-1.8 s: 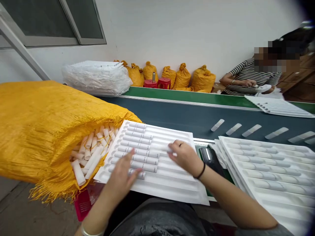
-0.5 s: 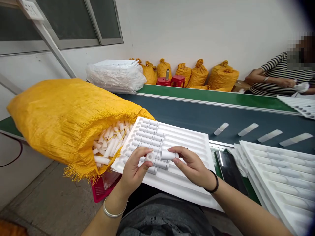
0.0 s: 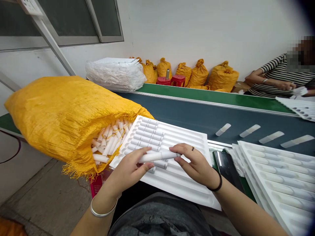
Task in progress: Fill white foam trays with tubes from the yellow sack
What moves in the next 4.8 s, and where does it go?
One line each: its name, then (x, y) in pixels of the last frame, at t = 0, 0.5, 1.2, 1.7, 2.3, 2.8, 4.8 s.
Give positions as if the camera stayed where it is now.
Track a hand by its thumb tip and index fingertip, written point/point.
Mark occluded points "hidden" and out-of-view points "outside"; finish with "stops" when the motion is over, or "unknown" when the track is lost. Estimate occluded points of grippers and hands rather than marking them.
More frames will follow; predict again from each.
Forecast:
white plastic tube: (157, 156) (162, 159) (164, 161) (213, 127) (212, 127) (212, 127) (221, 126)
white plastic tube: hidden hidden hidden (100, 152) (111, 153) (145, 154) (201, 121)
white tube cap: hidden hidden hidden (162, 157) (164, 155) (169, 157) hidden
left hand: (154, 166)/(152, 146) (152, 164)/(158, 154) (159, 170)/(163, 155) (102, 156)/(105, 153) (113, 155)/(113, 149) (147, 158)/(143, 150) (124, 143)/(135, 162)
right hand: (177, 159)/(169, 151) (173, 152)/(176, 163) (172, 163)/(167, 156) (210, 134)/(214, 136) (169, 158)/(165, 155) (174, 158)/(168, 153) (220, 127)/(227, 128)

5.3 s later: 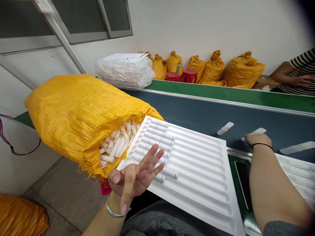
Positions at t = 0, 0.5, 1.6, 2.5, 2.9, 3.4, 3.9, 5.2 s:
white plastic tube: hidden hidden (92, 171) (126, 169) (144, 179) (158, 193) (170, 211) (206, 145)
white tube cap: (171, 173) (171, 173) (171, 173) (171, 173) (171, 172) (173, 172) (184, 169) hidden
left hand: (121, 176)/(132, 198) (107, 196)/(117, 211) (111, 162)/(118, 156) (125, 155)/(125, 149) (141, 161)/(139, 151) (149, 167)/(145, 160) (158, 177)/(153, 168) (145, 161)/(139, 145)

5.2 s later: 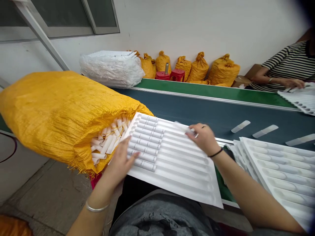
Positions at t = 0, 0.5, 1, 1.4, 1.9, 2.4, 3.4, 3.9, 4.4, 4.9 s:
white plastic tube: (185, 128) (218, 121) stops
white plastic tube: hidden (106, 138) (126, 143) (120, 144) (109, 145) hidden (214, 124) (230, 129) stops
white plastic tube: hidden hidden hidden hidden hidden hidden (99, 154) (99, 147) hidden hidden
white tube cap: hidden hidden hidden hidden hidden hidden (158, 135) (159, 133) (157, 144) hidden
left hand: (136, 153)/(130, 138) (110, 142)/(107, 139) (139, 150)/(138, 142) (136, 146)/(126, 136) (135, 148)/(131, 143) (150, 160)/(150, 153) (99, 157)/(103, 152) (120, 149)/(118, 141) (138, 155)/(140, 144) (144, 158)/(145, 147)
right hand: (189, 134)/(190, 129) (212, 126)/(215, 130) (162, 131)/(162, 131) (161, 131)/(162, 131) (163, 136)/(162, 132) (166, 153)/(158, 148) (214, 129)/(215, 129) (163, 134)/(165, 138) (161, 144)/(155, 139) (167, 149)/(160, 142)

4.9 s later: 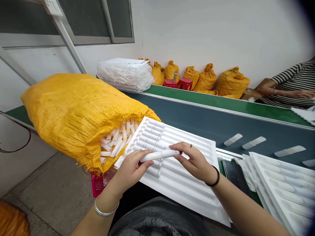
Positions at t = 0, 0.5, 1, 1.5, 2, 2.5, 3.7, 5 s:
white plastic tube: hidden (167, 154) (180, 150) (227, 135) (244, 140) stops
white plastic tube: hidden hidden hidden (109, 145) (125, 151) (146, 155) (169, 160) (227, 130)
left hand: (152, 161)/(154, 151) (156, 165)/(158, 153) (156, 166)/(155, 147) (110, 151)/(112, 149) (121, 144)/(123, 141) (149, 157)/(148, 149) (155, 164)/(160, 153) unknown
right hand: (176, 155)/(170, 147) (175, 157)/(169, 146) (180, 153)/(178, 149) (224, 140)/(226, 141) (166, 146)/(167, 146) (169, 154)/(167, 148) (178, 160)/(171, 154) (203, 136)/(204, 138)

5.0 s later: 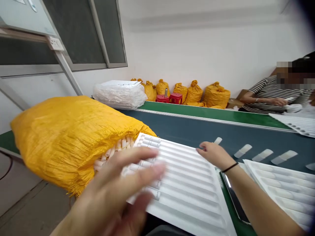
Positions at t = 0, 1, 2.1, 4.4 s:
white plastic tube: (217, 142) (263, 154) stops
white plastic tube: hidden (110, 164) (163, 175) (237, 151)
right hand: (197, 149)/(199, 151) (173, 161)/(171, 156) (180, 177)/(174, 168) unknown

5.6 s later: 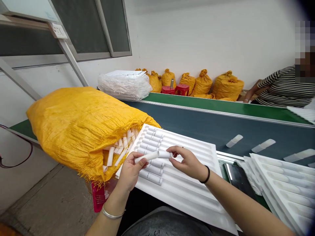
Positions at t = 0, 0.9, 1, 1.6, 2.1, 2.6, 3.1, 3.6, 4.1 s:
white plastic tube: (147, 157) (166, 169) (167, 170) (176, 157) (225, 138) (234, 139) stops
white plastic tube: hidden hidden hidden hidden (113, 150) (139, 158) (152, 161) (169, 167) (174, 175)
white tube cap: hidden hidden hidden hidden hidden (158, 163) (168, 160) hidden hidden
left hand: (146, 158)/(141, 156) (157, 173)/(157, 165) (158, 174)/(159, 165) (155, 167)/(151, 151) (117, 152)/(113, 152) (140, 161)/(140, 152) (151, 166)/(154, 156) (160, 174)/(167, 158) (168, 180)/(171, 160)
right hand: (172, 158)/(167, 152) (184, 166)/(176, 159) (182, 165)/(175, 159) (185, 159)/(183, 152) (218, 142)/(222, 143) (179, 156)/(175, 157) (172, 163)/(168, 157) (179, 166)/(173, 163) (178, 180)/(173, 171)

